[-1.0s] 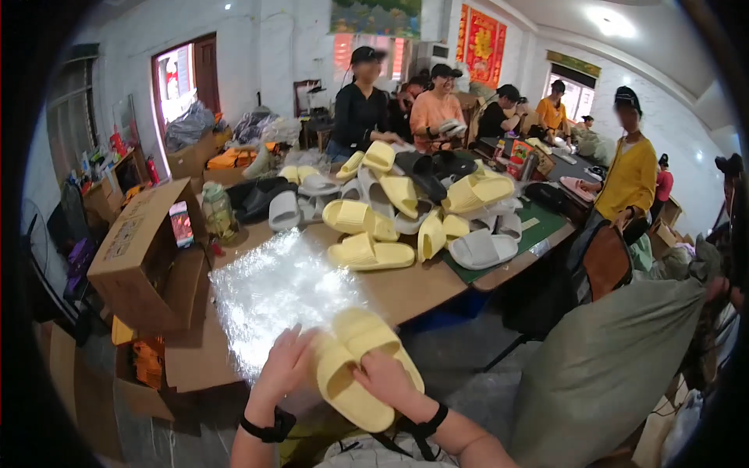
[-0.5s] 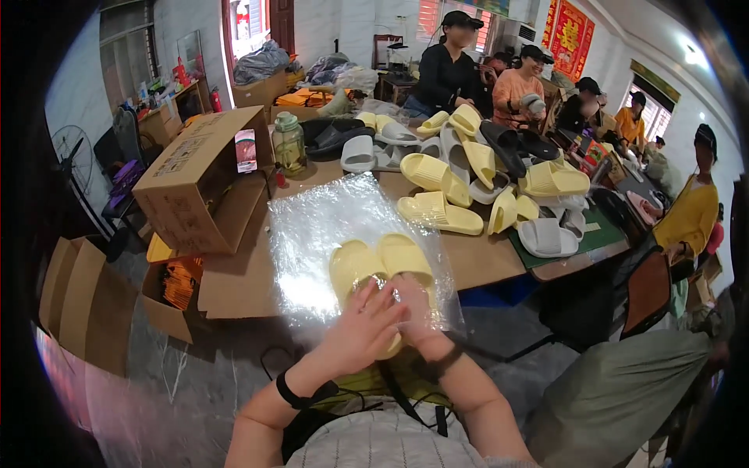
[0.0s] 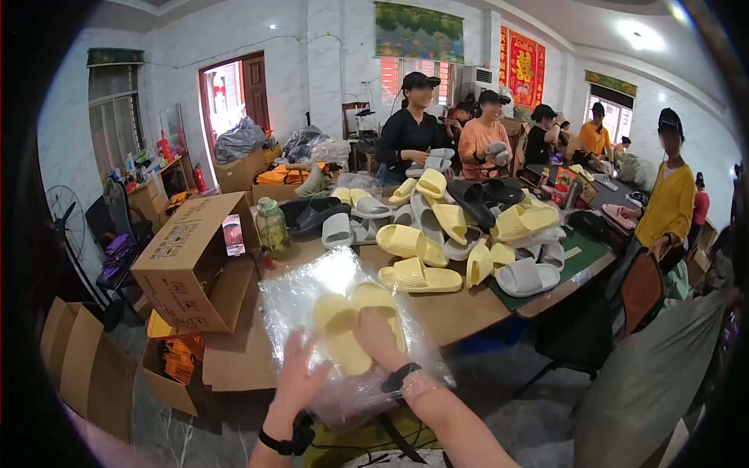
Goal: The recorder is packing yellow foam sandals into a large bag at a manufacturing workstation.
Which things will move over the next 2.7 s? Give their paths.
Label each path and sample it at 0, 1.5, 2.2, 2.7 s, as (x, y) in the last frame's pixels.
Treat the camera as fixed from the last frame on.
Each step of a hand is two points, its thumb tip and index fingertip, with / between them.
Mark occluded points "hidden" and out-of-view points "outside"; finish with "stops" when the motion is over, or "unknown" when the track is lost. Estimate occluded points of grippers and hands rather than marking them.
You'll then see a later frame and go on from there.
left hand: (330, 364)/(316, 334) (305, 350)/(288, 333) (306, 348)/(288, 333) (308, 344)/(289, 330)

